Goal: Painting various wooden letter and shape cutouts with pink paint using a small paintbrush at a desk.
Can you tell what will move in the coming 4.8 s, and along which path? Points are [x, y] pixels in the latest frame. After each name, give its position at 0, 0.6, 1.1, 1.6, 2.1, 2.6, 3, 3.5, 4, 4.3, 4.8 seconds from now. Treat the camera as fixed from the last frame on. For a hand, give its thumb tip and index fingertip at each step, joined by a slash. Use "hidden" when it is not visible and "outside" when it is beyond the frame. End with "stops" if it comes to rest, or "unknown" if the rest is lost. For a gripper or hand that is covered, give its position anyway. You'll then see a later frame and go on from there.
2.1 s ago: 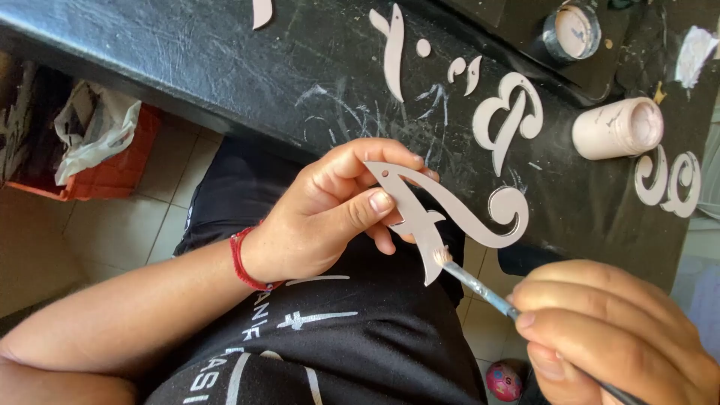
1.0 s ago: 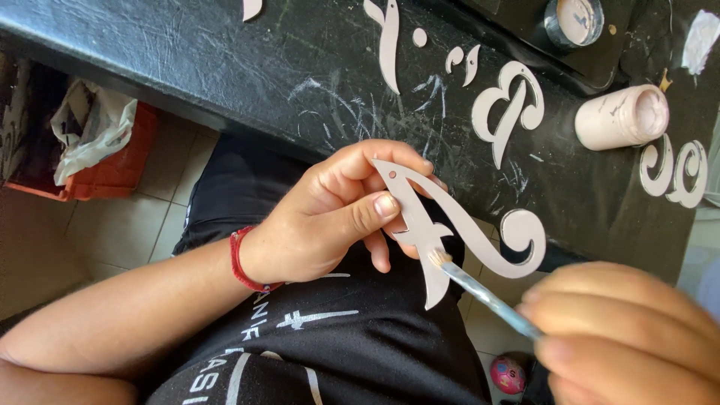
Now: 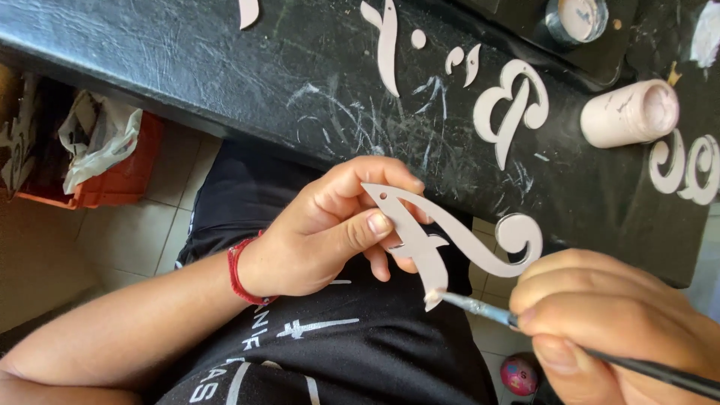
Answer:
pink wooden letter A: [424, 244] [417, 233] [416, 241] [418, 236] [418, 245] [417, 248] [414, 244] [411, 236] stops
small paintbrush: [534, 328] [484, 373] [480, 367] [474, 391] [549, 308] [548, 337] [576, 360] [573, 360] [560, 376] [567, 372] [524, 352]
left hand: [387, 220]/[416, 187] [380, 203]/[407, 170] [380, 215]/[409, 181] [379, 210]/[406, 171] [370, 219]/[400, 181] [366, 220]/[393, 179] [365, 216]/[390, 172] [361, 208]/[384, 162] [364, 210]/[387, 164] [368, 213]/[392, 169] [371, 220]/[399, 178]
right hand: [544, 328]/[530, 321] [525, 397]/[505, 385] [497, 391]/[500, 367] outside/[507, 404] [612, 304]/[587, 299] [617, 354]/[585, 334] [642, 376]/[602, 364] [633, 399]/[615, 361] outside/[609, 379] [554, 353]/[591, 394] [551, 363]/[564, 357]

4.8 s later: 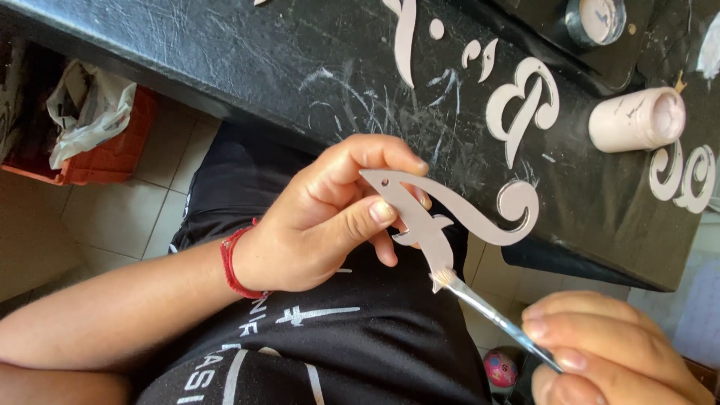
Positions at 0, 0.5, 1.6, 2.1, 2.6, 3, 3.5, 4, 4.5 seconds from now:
pink wooden letter A: [428, 231] [423, 229] [314, 76] [323, 19] stops
small paintbrush: [531, 348] [543, 339] [551, 334] [493, 314] [657, 334] [642, 328] [617, 305] outside [683, 212]
left hand: [390, 211]/[417, 170] [389, 208]/[417, 168] [297, 20]/[322, 8] outside [423, 190]/[420, 192] [461, 193]/[420, 186] [401, 142]/[414, 151] [445, 199]/[430, 209] [462, 218]/[442, 209]
right hand: [558, 359]/[571, 353] [580, 348]/[593, 345] [547, 331]/[587, 338] [537, 337]/[529, 314] [702, 381]/[640, 327] [617, 356]/[636, 341] [614, 318]/[588, 308] [687, 258]/outside [660, 213]/[671, 217]

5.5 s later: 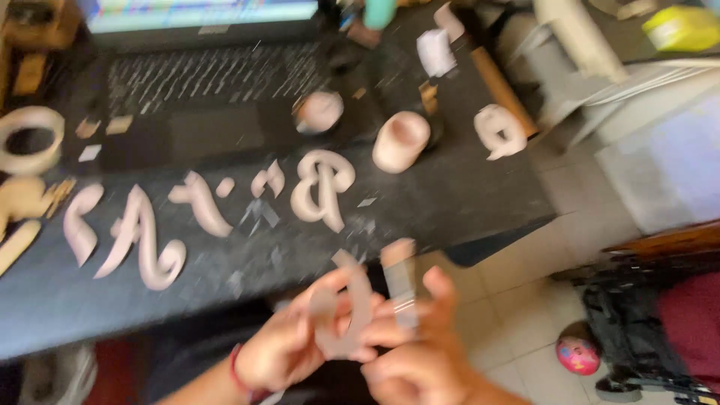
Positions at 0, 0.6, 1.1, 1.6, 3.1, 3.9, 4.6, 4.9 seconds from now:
small paintbrush: [407, 317] [440, 299] [470, 261] [461, 95] [456, 273] [333, 355] [336, 318] [494, 87]
pink crescent-shaped swirl cutout: [351, 315] [352, 321] [352, 314] [298, 309] [302, 311] [293, 326] [298, 343] [294, 342]
left hand: [305, 322]/[364, 276] [287, 294]/[368, 297] [286, 305]/[361, 289] [244, 285]/[312, 274] [226, 326]/[272, 303] [202, 359]/[258, 327] [203, 365]/[264, 340] [205, 372]/[265, 338]
right hand: [381, 361]/[383, 365] [439, 337]/[437, 314] [493, 273]/[499, 260] [437, 107]/[438, 103] [499, 273]/[486, 249] [363, 355]/[358, 355] [359, 320]/[363, 320] [514, 109]/[499, 69]

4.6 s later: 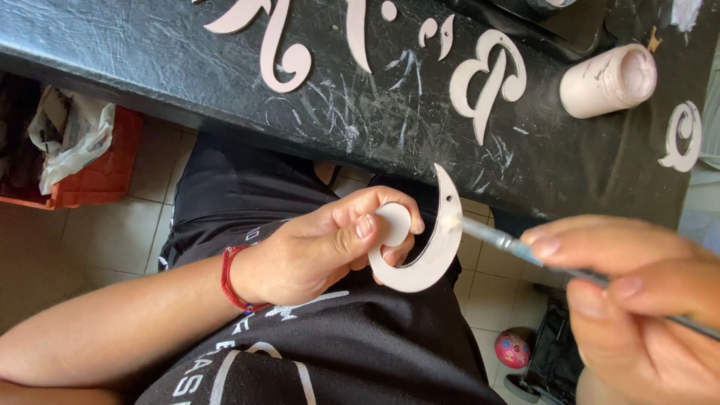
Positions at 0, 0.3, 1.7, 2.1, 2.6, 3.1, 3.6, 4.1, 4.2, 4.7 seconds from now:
small paintbrush: [551, 261] outside [608, 273] [545, 305] [542, 286] [522, 300] [511, 306] [498, 324] [533, 329] [555, 311]
pink crescent-shaped swirl cutout: [439, 250] [436, 246] [459, 232] [444, 222] [441, 224] [438, 218] [436, 216] [438, 213] [437, 215] [444, 216]
left hand: [370, 224]/[421, 229] [363, 232]/[411, 226] [387, 205]/[432, 206] [368, 200]/[415, 198] [364, 208]/[415, 203] [364, 206]/[413, 199] stops
right hand: [592, 282]/[626, 291] outside [663, 303]/[692, 281] [561, 327]/[599, 328] [557, 317]/[598, 317] [540, 332]/[574, 329] [523, 331]/[560, 328] [517, 349]/[554, 345] [541, 358]/[586, 347] [575, 334]/[623, 336]

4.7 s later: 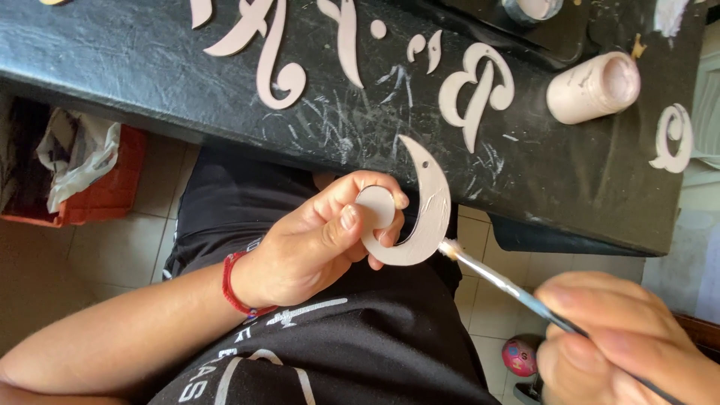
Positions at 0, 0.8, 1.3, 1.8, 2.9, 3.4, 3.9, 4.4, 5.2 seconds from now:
small paintbrush: [542, 311] [570, 317] [523, 295] [529, 303] [594, 328] [549, 314] [547, 270] [557, 291] [599, 288]
pink crescent-shaped swirl cutout: [431, 222] [424, 196] [440, 199] [443, 203] [448, 220] [443, 250] [436, 271] [432, 272] [426, 267]
left hand: [353, 214]/[400, 205] [367, 253]/[391, 209] [383, 267]/[394, 221] [385, 272]/[396, 226] [381, 278]/[401, 237] [366, 254]/[408, 237] [366, 263]/[409, 253] [354, 258]/[403, 252] [347, 256]/[397, 248]
right hand: [563, 333]/[606, 333] [609, 335]/[640, 339] [535, 323]/[573, 324] [542, 329]/[581, 336] [643, 349]/[660, 347] [573, 342]/[571, 318] [558, 296]/[566, 272] [595, 316]/[588, 296] [665, 321]/[650, 297]

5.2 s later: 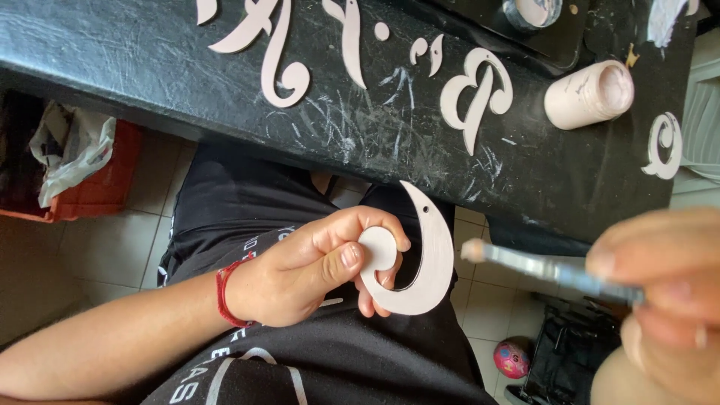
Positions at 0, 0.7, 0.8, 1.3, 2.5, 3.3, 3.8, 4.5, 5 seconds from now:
small paintbrush: [602, 288] [573, 245] [591, 257] [581, 300] [556, 301] [584, 320] [611, 310] [570, 309] [597, 266]
pink crescent-shaped swirl cutout: [434, 266] [438, 290] [438, 289] [436, 293] [437, 321] [435, 317] [436, 323] stops
left hand: [358, 254]/[405, 247] [363, 270]/[409, 273] [363, 270]/[409, 272] [365, 276]/[411, 277] [372, 293]/[418, 303] [371, 291]/[419, 301] [371, 293]/[418, 306] [370, 286]/[418, 304] [369, 288]/[416, 304]
right hand: [667, 320]/[652, 297] [617, 270]/[609, 251] [665, 288]/[647, 264] [632, 323]/[624, 298] [567, 327]/[565, 299] [653, 356]/[643, 331] [709, 339]/[690, 306] [606, 321]/[589, 296] [678, 280]/[646, 254]

